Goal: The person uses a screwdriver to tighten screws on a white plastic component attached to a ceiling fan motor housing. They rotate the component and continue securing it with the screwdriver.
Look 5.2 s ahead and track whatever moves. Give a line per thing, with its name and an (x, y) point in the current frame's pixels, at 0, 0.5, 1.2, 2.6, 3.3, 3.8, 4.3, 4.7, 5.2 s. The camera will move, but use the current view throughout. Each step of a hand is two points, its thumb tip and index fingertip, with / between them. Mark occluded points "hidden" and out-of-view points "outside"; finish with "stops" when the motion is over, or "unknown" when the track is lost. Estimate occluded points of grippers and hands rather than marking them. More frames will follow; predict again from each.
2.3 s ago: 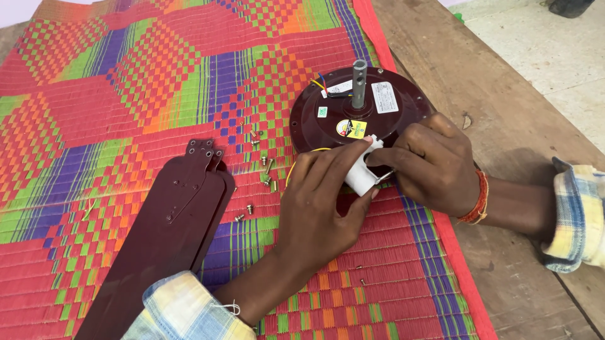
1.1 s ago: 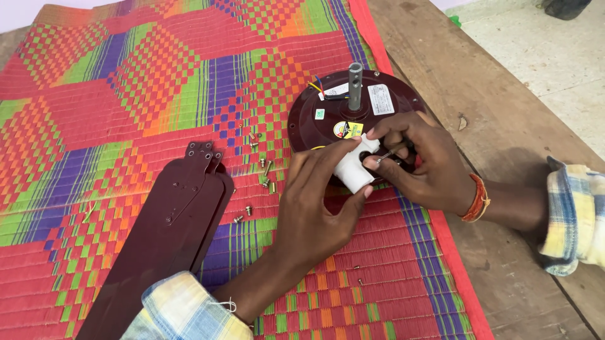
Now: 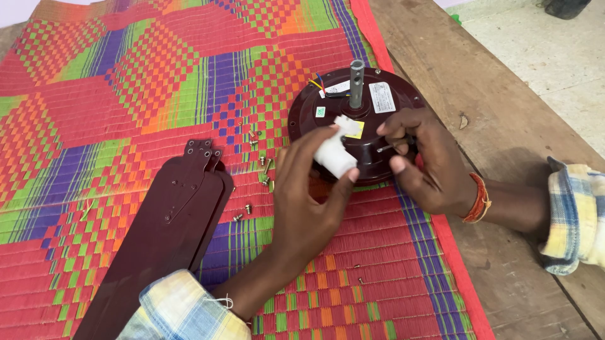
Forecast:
white plastic capacitor with holder: (336, 151) (334, 151) (336, 151) (342, 158) (345, 161) stops
small screwdriver: (399, 144) (369, 139) (371, 141) (373, 147) (372, 153) (378, 153) stops
left hand: (357, 171)/(333, 130) (358, 171)/(332, 128) (361, 170)/(330, 129) (363, 176)/(342, 135) (365, 182)/(347, 142) (362, 182)/(342, 137) (360, 181)/(342, 136) (360, 183)/(346, 140) (363, 182)/(350, 142)
right hand: (390, 157)/(386, 129) (375, 143)/(367, 132) (374, 146)/(379, 138) (373, 153)/(380, 150) (371, 159)/(379, 154) (371, 161)/(380, 151) (367, 162)/(382, 157) stops

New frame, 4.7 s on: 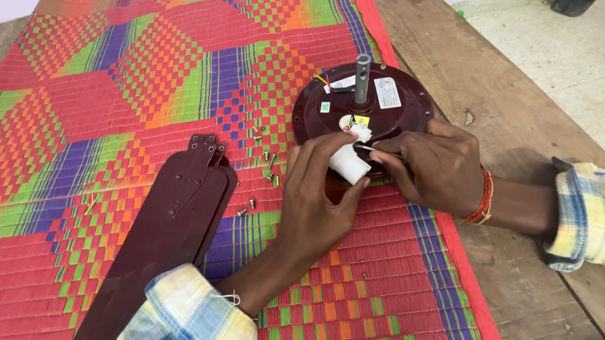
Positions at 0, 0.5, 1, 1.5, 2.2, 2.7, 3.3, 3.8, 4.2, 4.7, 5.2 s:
small screwdriver: (383, 152) (385, 154) (376, 153) (382, 154) (382, 157) (382, 154) (385, 167) stops
left hand: (366, 179)/(352, 136) (369, 179)/(356, 138) (368, 184)/(355, 139) (363, 173)/(346, 130) (357, 170)/(343, 127) (357, 171)/(347, 130) (358, 170)/(344, 131) (360, 177)/(355, 136) (356, 182)/(351, 129) (360, 181)/(354, 132) (355, 182)/(353, 127)
right hand: (374, 157)/(394, 157) (373, 158)/(391, 155) (375, 158)/(389, 157) (378, 157)/(382, 152) (377, 159)/(380, 155) (380, 158)/(383, 153) (368, 178)/(376, 159) (365, 182)/(374, 159) (370, 177)/(375, 160) (369, 176)/(373, 156) (375, 169)/(368, 154)

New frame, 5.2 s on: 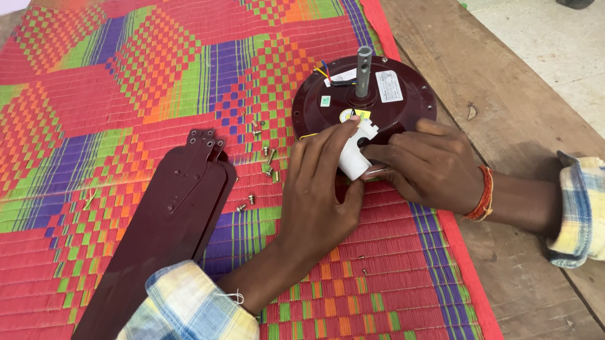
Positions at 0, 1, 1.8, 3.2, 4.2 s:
white plastic capacitor with holder: (354, 155) (346, 153) (358, 163) (344, 151) (326, 152)
small screwdriver: (384, 167) (388, 169) (414, 148) (411, 150) (403, 154)
left hand: (356, 179)/(352, 123) (352, 174)/(340, 123) (361, 178)/(354, 133) (358, 166)/(337, 121) (332, 170)/(321, 118)
right hand: (376, 165)/(368, 151) (366, 176)/(364, 143) (374, 163)/(377, 149) (370, 161)/(368, 148) (377, 161)/(374, 144)

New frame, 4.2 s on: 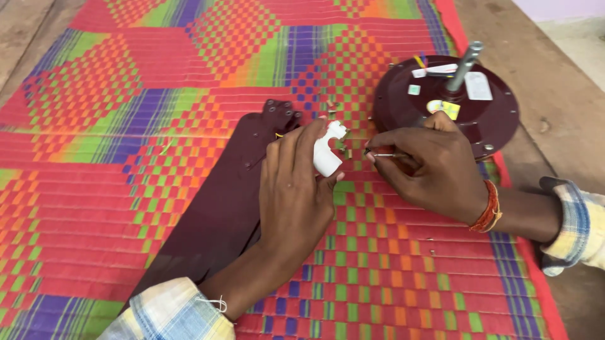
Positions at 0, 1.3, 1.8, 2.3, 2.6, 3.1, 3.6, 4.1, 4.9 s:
white plastic capacitor with holder: (326, 153) (368, 141) (360, 135) (367, 146) (363, 139) (364, 147) (357, 144) (356, 144) (359, 154)
small screwdriver: (401, 156) (423, 167) (429, 167) (409, 171) (412, 163) (415, 166) (416, 163) (415, 162) (408, 159)
left hand: (331, 171)/(322, 119) (394, 168)/(368, 117) (376, 151)/(375, 125) (393, 172)/(366, 138) (374, 167)/(382, 134) (363, 162)/(370, 136) (361, 162)/(382, 128) (366, 163)/(383, 130) (367, 165)/(383, 139)
right hand: (375, 162)/(373, 146) (419, 171)/(412, 160) (418, 168)/(411, 160) (404, 180)/(395, 168) (406, 169)/(401, 163) (402, 171)/(401, 161) (401, 167)/(400, 151) (402, 165)/(400, 149) (405, 164)/(400, 147)

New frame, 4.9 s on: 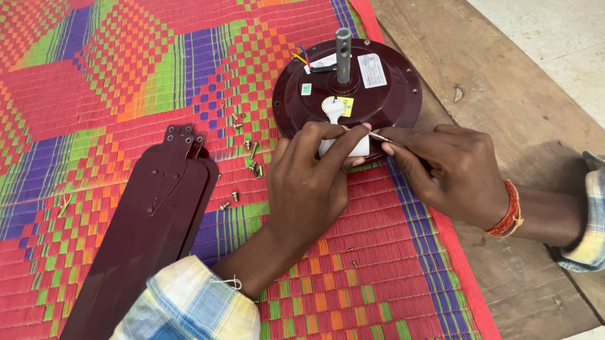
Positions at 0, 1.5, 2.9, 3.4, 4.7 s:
white plastic capacitor with holder: (342, 142) (340, 125) (346, 130) (343, 133) (340, 146)
left hand: (352, 153)/(366, 124) (334, 136)/(336, 109) (363, 147)/(359, 119) (370, 158)/(359, 125) (365, 162)/(357, 139)
right hand: (392, 149)/(386, 132) (392, 143)/(394, 122) (386, 152)/(385, 134) (387, 152)/(384, 138) (385, 160)/(380, 147)

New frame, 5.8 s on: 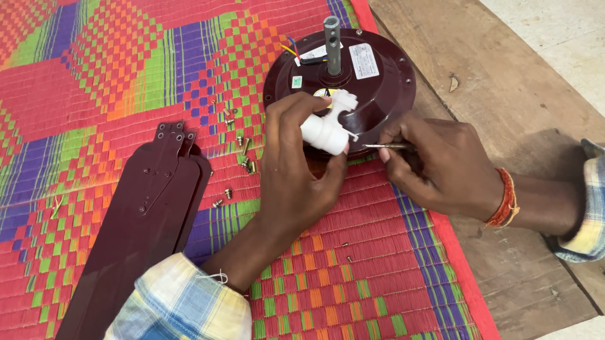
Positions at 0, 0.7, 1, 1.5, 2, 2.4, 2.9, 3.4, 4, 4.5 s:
white plastic capacitor with holder: (327, 129) (352, 141) (353, 140) (344, 134) (348, 131) (353, 134) (357, 138) (358, 141) (355, 138) (340, 126)
left hand: (343, 145)/(320, 105) (364, 164)/(349, 110) (363, 161)/(350, 102) (345, 147)/(332, 98) (364, 153)/(339, 96) (360, 157)/(349, 100) (357, 162)/(358, 107) (362, 167)/(359, 110) (368, 171)/(352, 107) (356, 152)/(334, 97)
right hand: (383, 153)/(391, 144) (377, 162)/(367, 143) (378, 160)/(370, 144) (379, 164)/(376, 147) (378, 153)/(375, 146) (376, 156)/(376, 151) (377, 160)/(378, 152) (379, 159)/(385, 155) (383, 155)/(387, 153) (388, 141)/(385, 150)

